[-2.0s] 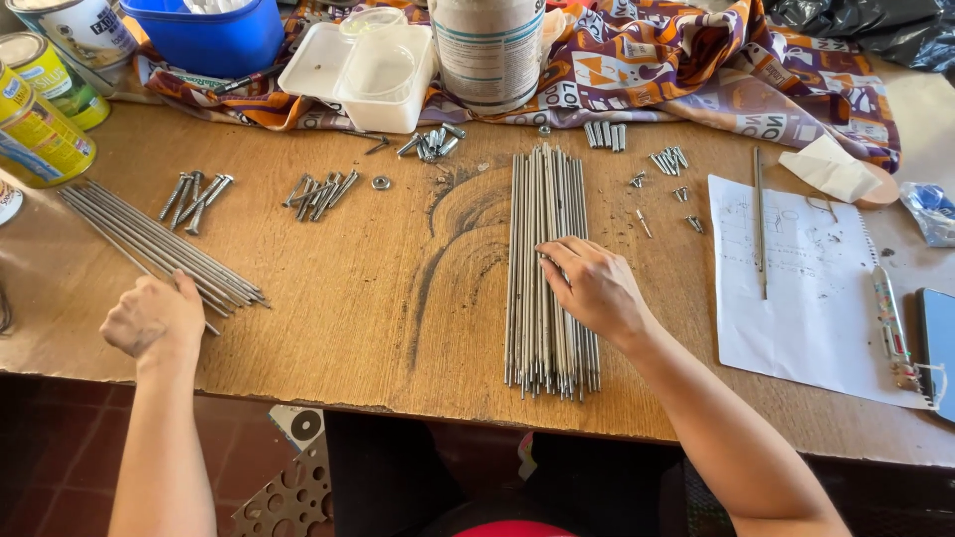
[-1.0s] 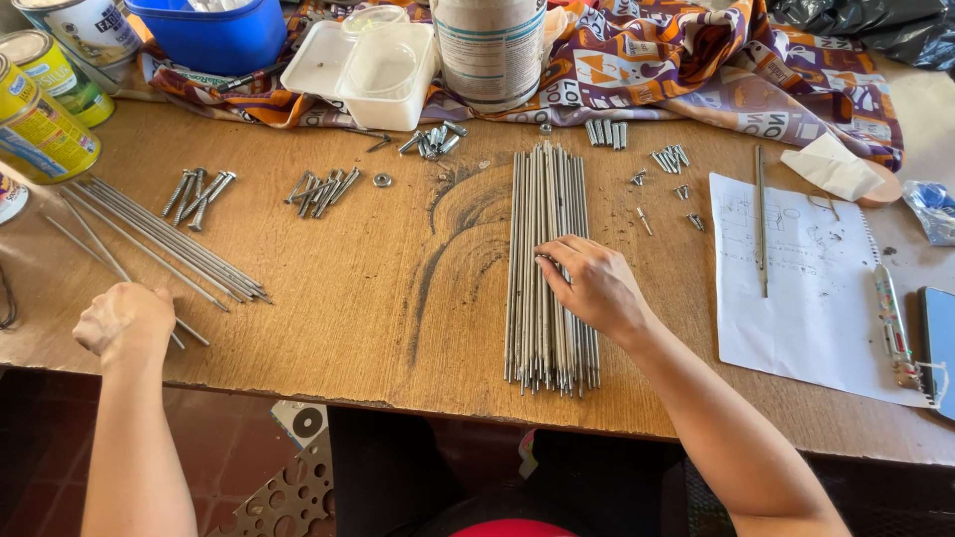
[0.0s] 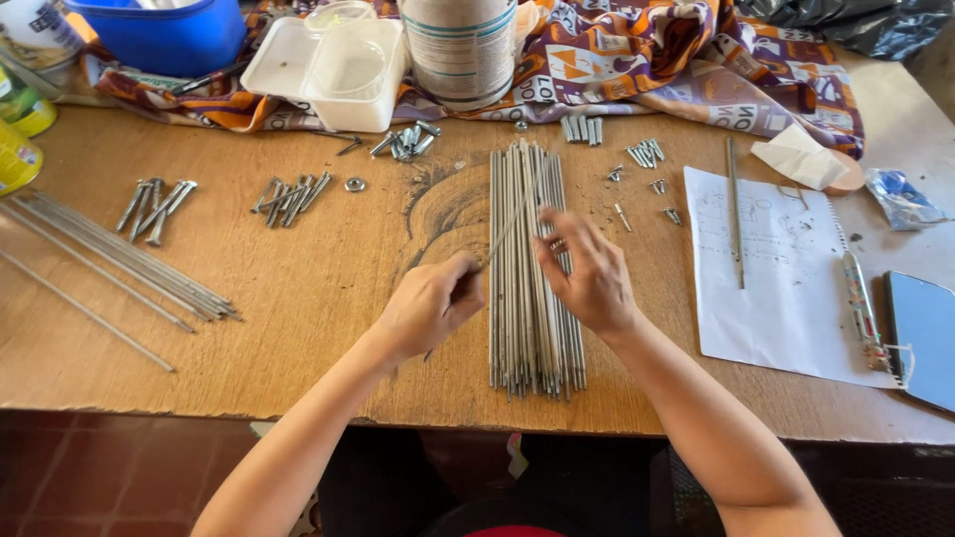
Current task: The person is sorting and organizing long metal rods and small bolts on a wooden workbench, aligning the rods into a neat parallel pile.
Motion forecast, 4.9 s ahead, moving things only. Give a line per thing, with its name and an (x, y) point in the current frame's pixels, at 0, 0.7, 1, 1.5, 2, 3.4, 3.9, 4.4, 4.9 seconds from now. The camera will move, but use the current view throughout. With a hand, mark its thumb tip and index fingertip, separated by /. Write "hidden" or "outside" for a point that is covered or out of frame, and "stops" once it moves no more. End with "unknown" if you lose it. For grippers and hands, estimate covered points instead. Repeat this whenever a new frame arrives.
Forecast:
thin gray metal rod: (503, 236) (500, 224) (560, 158) (553, 264) hidden hidden hidden hidden hidden
thin gray metal rod: (82, 307) (82, 307) (82, 307) (82, 307) (82, 307) (401, 250) (538, 210) (549, 210) (556, 209)
left hand: (482, 292)/(474, 285) (435, 234)/(446, 265) (459, 231)/(450, 256) (463, 240)/(454, 260) (350, 252)/(344, 271) (401, 343)/(386, 350) (499, 291)/(491, 293) (438, 193)/(443, 227) (472, 230)/(467, 254)
right hand: (537, 240)/(539, 220) (547, 229)/(549, 227) (557, 224)/(568, 243) (543, 248)/(557, 265) (536, 245)/(558, 264) (528, 247)/(539, 253) (557, 218)/(584, 184) (627, 194)/(620, 200) (558, 227)/(554, 248)

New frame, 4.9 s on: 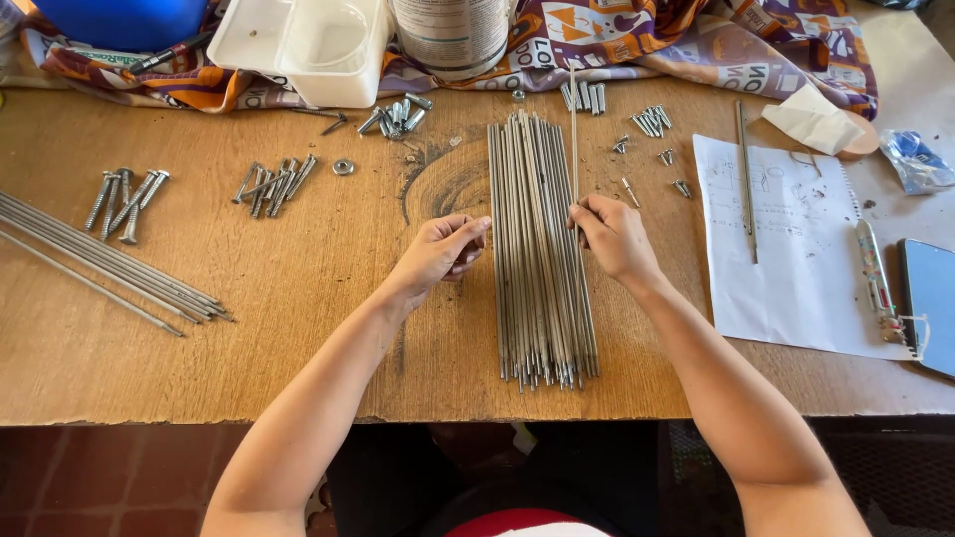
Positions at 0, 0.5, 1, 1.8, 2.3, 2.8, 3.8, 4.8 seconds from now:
thin gray metal rod: (575, 194) (572, 256) hidden hidden hidden hidden hidden hidden
thin gray metal rod: hidden hidden hidden (63, 272) (53, 282) (59, 296) (481, 108) (555, 250)
thin gray metal rod: (90, 282) (90, 282) (90, 282) (90, 282) (44, 295) (50, 307) (80, 283) (80, 283)
left hand: (485, 220)/(480, 247) (476, 213)/(474, 239) (227, 248)/(211, 271) (126, 294)/(109, 327) (122, 314)/(72, 337) (121, 326)/(99, 361) (471, 242)/(467, 250) (539, 268)/(523, 283)
right hand: (573, 211)/(569, 234) (556, 229)/(578, 257) (555, 220)/(581, 245) (550, 228)/(567, 250) (551, 232)/(570, 256) (549, 237)/(566, 258) (556, 220)/(570, 247) (552, 241)/(579, 264)

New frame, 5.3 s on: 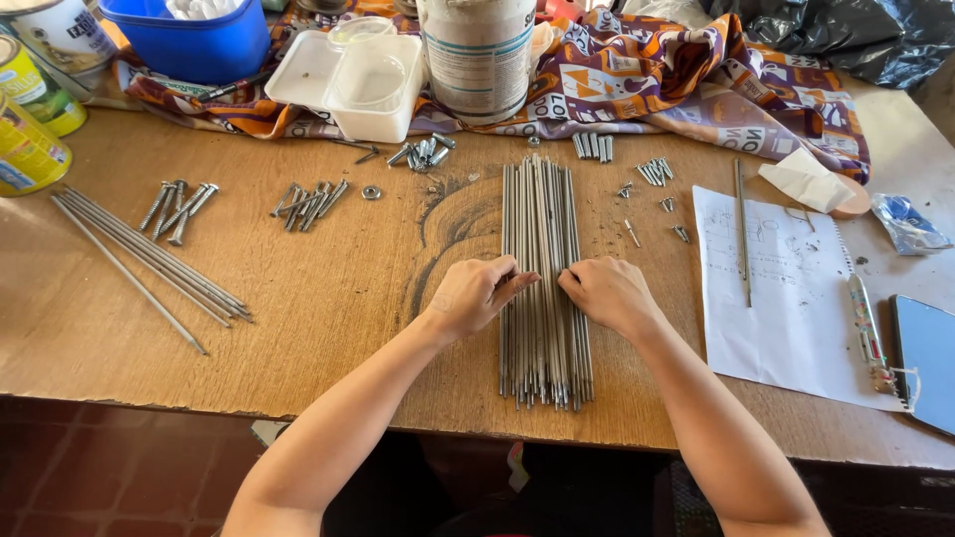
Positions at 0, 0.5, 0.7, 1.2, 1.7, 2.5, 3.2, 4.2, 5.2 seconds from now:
thin gray metal rod: (573, 280) (610, 287) (604, 285) (580, 286) hidden hidden hidden hidden hidden
thin gray metal rod: (130, 274) (130, 274) (130, 274) (130, 274) (130, 274) (115, 283) (529, 268) (559, 279) hidden
left hand: (533, 275)/(510, 294) (412, 267)/(405, 290) (389, 267)/(384, 294) (391, 271)/(385, 295) (203, 268)/(208, 294) (155, 309)/(147, 346) (528, 335)/(521, 340) (421, 335)/(415, 357) (195, 290)/(141, 300)
right hand: (562, 276)/(586, 301) (588, 250)/(605, 267) (588, 258)/(603, 266) (573, 259)/(585, 272) (574, 252)/(587, 265) (563, 250)/(578, 273) (532, 266)/(526, 289) (554, 268)/(567, 287) (556, 264)/(574, 288)

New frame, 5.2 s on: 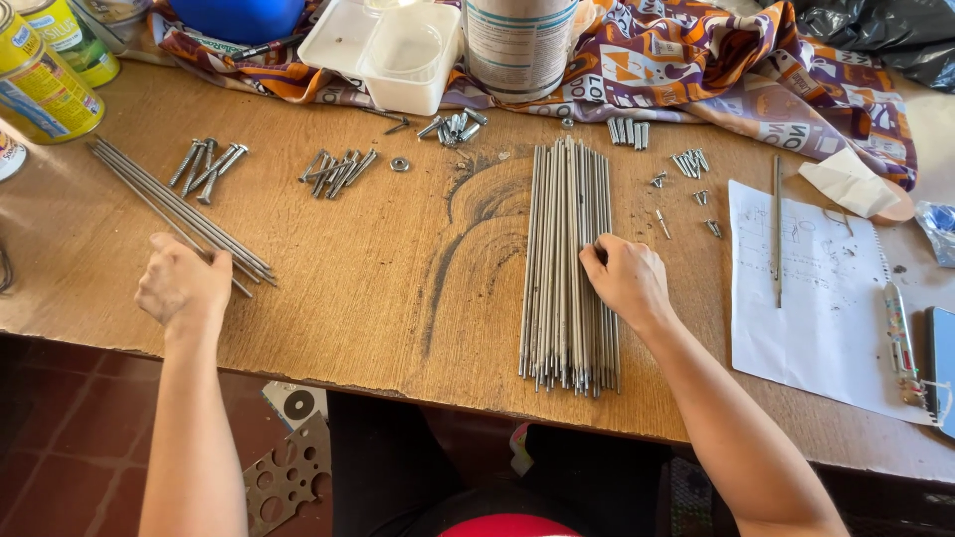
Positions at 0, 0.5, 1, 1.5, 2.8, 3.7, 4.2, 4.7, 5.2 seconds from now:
thin gray metal rod: (172, 225) (138, 224) (344, 191) (609, 149) (619, 246) hidden hidden hidden hidden
thin gray metal rod: hidden hidden hidden hidden hidden (180, 221) (177, 228) (276, 240) (395, 256)
thin gray metal rod: hidden hidden hidden hidden hidden (178, 224) (175, 229) (273, 241) (392, 253)
thin gray metal rod: hidden hidden hidden hidden hidden (182, 218) (176, 228) (275, 240) (397, 252)
thin gray metal rod: hidden hidden hidden hidden hidden (184, 214) (180, 228) (279, 244) (397, 260)
left hand: (223, 250)/(171, 256) (176, 267)/(165, 292) (465, 297)/(463, 294) (542, 270)/(540, 268) (373, 205)/(362, 222) (225, 219)/(174, 234) (188, 238)/(181, 239) (300, 277)/(285, 259) (398, 274)/(392, 269)
right hand: (587, 250)/(604, 275) (581, 247)/(597, 270) (578, 246)/(588, 268) (590, 235)/(599, 257) (621, 220)/(638, 260) (583, 249)/(604, 285) stops

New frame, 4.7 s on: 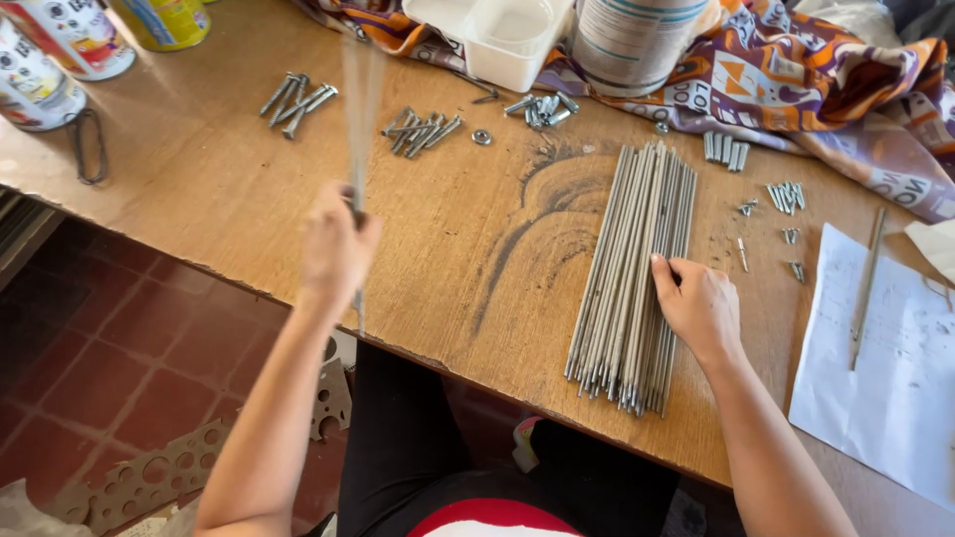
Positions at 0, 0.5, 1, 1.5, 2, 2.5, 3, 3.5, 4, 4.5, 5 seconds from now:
thin gray metal rod: (358, 186) (467, 228) (447, 208) (687, 144) (672, 258) (804, 224) (674, 257) (670, 280) hidden hidden hidden
thin gray metal rod: (355, 186) (465, 224) (440, 202) (429, 201) (429, 201) (425, 186) (423, 188) (427, 195) (447, 179) (456, 157) (536, 229)
thin gray metal rod: (361, 186) (478, 224) (478, 192) stops
thin gray metal rod: (360, 191) (468, 232) (475, 209) stops
left hand: (372, 228)/(361, 208) (466, 246)/(459, 240) (439, 216)/(427, 223) (582, 216)/(576, 214) (591, 260)/(594, 259) (475, 156)/(448, 168) (445, 169)/(419, 166) (440, 166)/(432, 171) (451, 159)/(447, 165) (455, 96)/(466, 107) (532, 153)/(542, 161)
right hand: (656, 263)/(669, 300) (664, 264)/(675, 303) (663, 268)/(672, 302) (692, 244)/(702, 263) (665, 263)/(668, 257) (796, 231)/(793, 245) (674, 252)/(679, 282) (664, 261)/(669, 289) (665, 264)/(668, 291) (661, 263)/(675, 296) (606, 288)/(610, 318)

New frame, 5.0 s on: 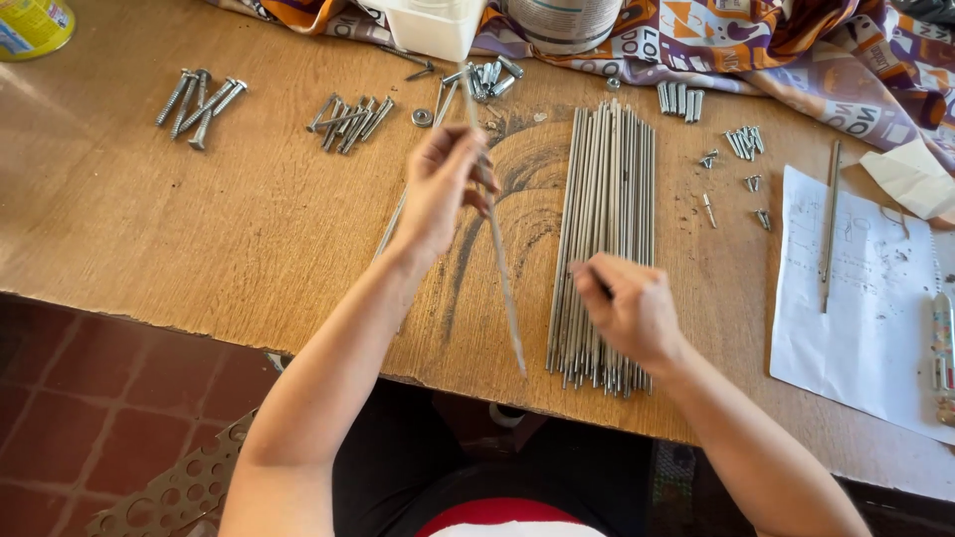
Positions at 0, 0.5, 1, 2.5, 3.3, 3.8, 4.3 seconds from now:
thin gray metal rod: (494, 224) (563, 260) (565, 256) (658, 260) hidden hidden hidden
thin gray metal rod: (407, 191) (407, 191) (407, 191) (458, 190) (647, 250) (651, 244) (643, 259)
left hand: (477, 136)/(489, 143) (566, 211)/(561, 214) (575, 223)/(562, 223) (455, 173)/(444, 182) (628, 214)/(620, 220) (578, 197)/(570, 200) (484, 174)/(484, 169)
right hand: (578, 273)/(586, 301) (560, 279)/(552, 295) (558, 285)/(562, 313) (644, 239)/(650, 269) (624, 233)/(619, 256) (632, 224)/(635, 250) (622, 229)/(631, 247)

